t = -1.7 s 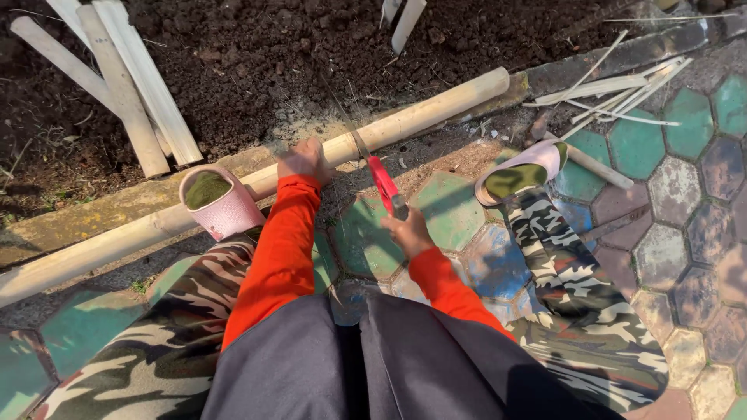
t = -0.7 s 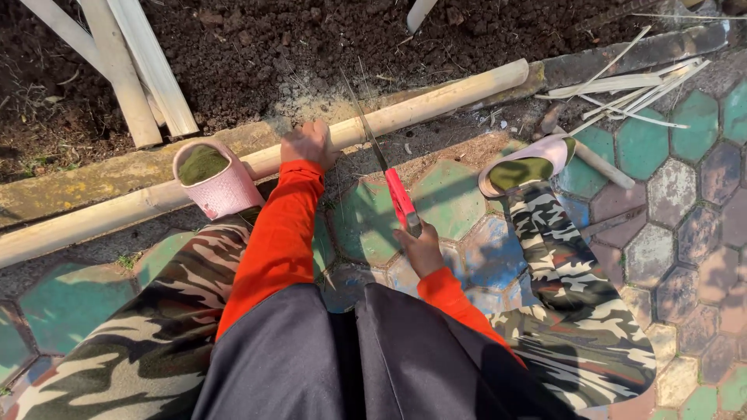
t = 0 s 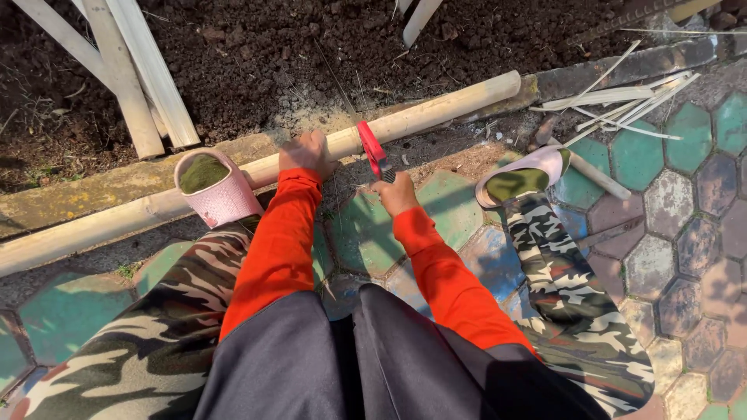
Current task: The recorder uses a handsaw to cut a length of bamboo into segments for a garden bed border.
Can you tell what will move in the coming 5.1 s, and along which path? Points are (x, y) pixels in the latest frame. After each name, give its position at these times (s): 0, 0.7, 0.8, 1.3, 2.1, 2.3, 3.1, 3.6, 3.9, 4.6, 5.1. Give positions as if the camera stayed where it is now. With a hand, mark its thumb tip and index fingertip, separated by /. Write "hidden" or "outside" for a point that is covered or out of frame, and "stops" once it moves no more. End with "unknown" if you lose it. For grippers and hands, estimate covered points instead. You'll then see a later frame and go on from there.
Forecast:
red-handled handsaw: (364, 129) (377, 156) (388, 196) (389, 191) (369, 143) (388, 186) (379, 154) (384, 160) (380, 183) (380, 154) (387, 177)
right hand: (375, 189)/(381, 194) (388, 223)/(393, 227) (395, 244)/(401, 246) (391, 231)/(393, 231) (380, 202)/(385, 206) (391, 235)/(396, 233) (384, 217)/(390, 220) (386, 220)/(391, 223) (390, 233)/(394, 232) (387, 213)/(395, 216) (390, 225)/(395, 226)

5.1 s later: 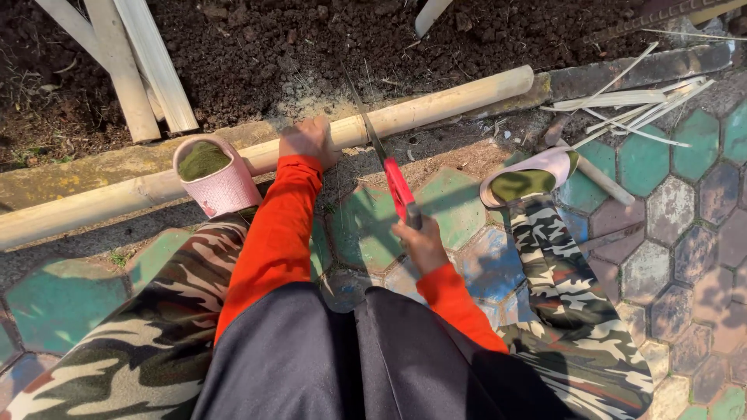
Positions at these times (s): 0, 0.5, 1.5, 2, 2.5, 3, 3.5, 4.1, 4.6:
red-handled handsaw: (390, 165) (387, 161) (389, 169) (386, 165) (389, 164) (393, 166) (386, 160) (383, 161) (385, 147)

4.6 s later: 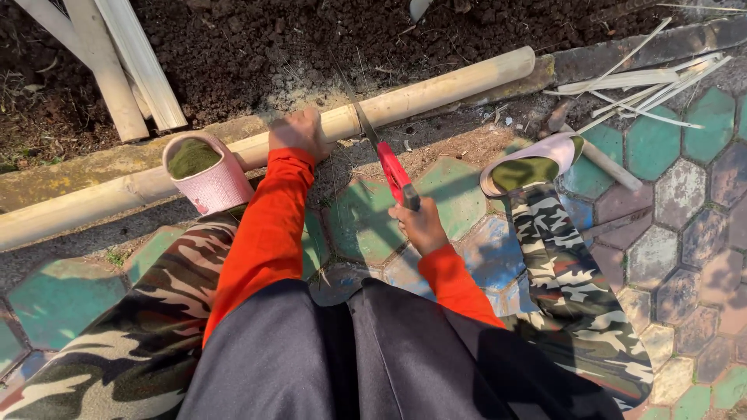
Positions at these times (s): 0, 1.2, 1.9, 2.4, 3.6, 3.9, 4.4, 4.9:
red-handled handsaw: (383, 148) (371, 128) (391, 175) (390, 165) (361, 113) (379, 148) (380, 153) (372, 133)
left hand: (333, 148)/(305, 131) (335, 149)/(310, 127) (329, 146)/(306, 126) (333, 151)/(309, 135) (325, 137)/(306, 123) (332, 140)/(308, 124) (327, 143)/(305, 118) (329, 133)/(299, 99)
right hand: (391, 215)/(397, 216) (380, 196)/(386, 200) (396, 230)/(404, 232) (396, 222)/(401, 227) (374, 175)/(379, 180) (386, 206)/(393, 206) (389, 213)/(394, 215) (379, 194)/(386, 195)

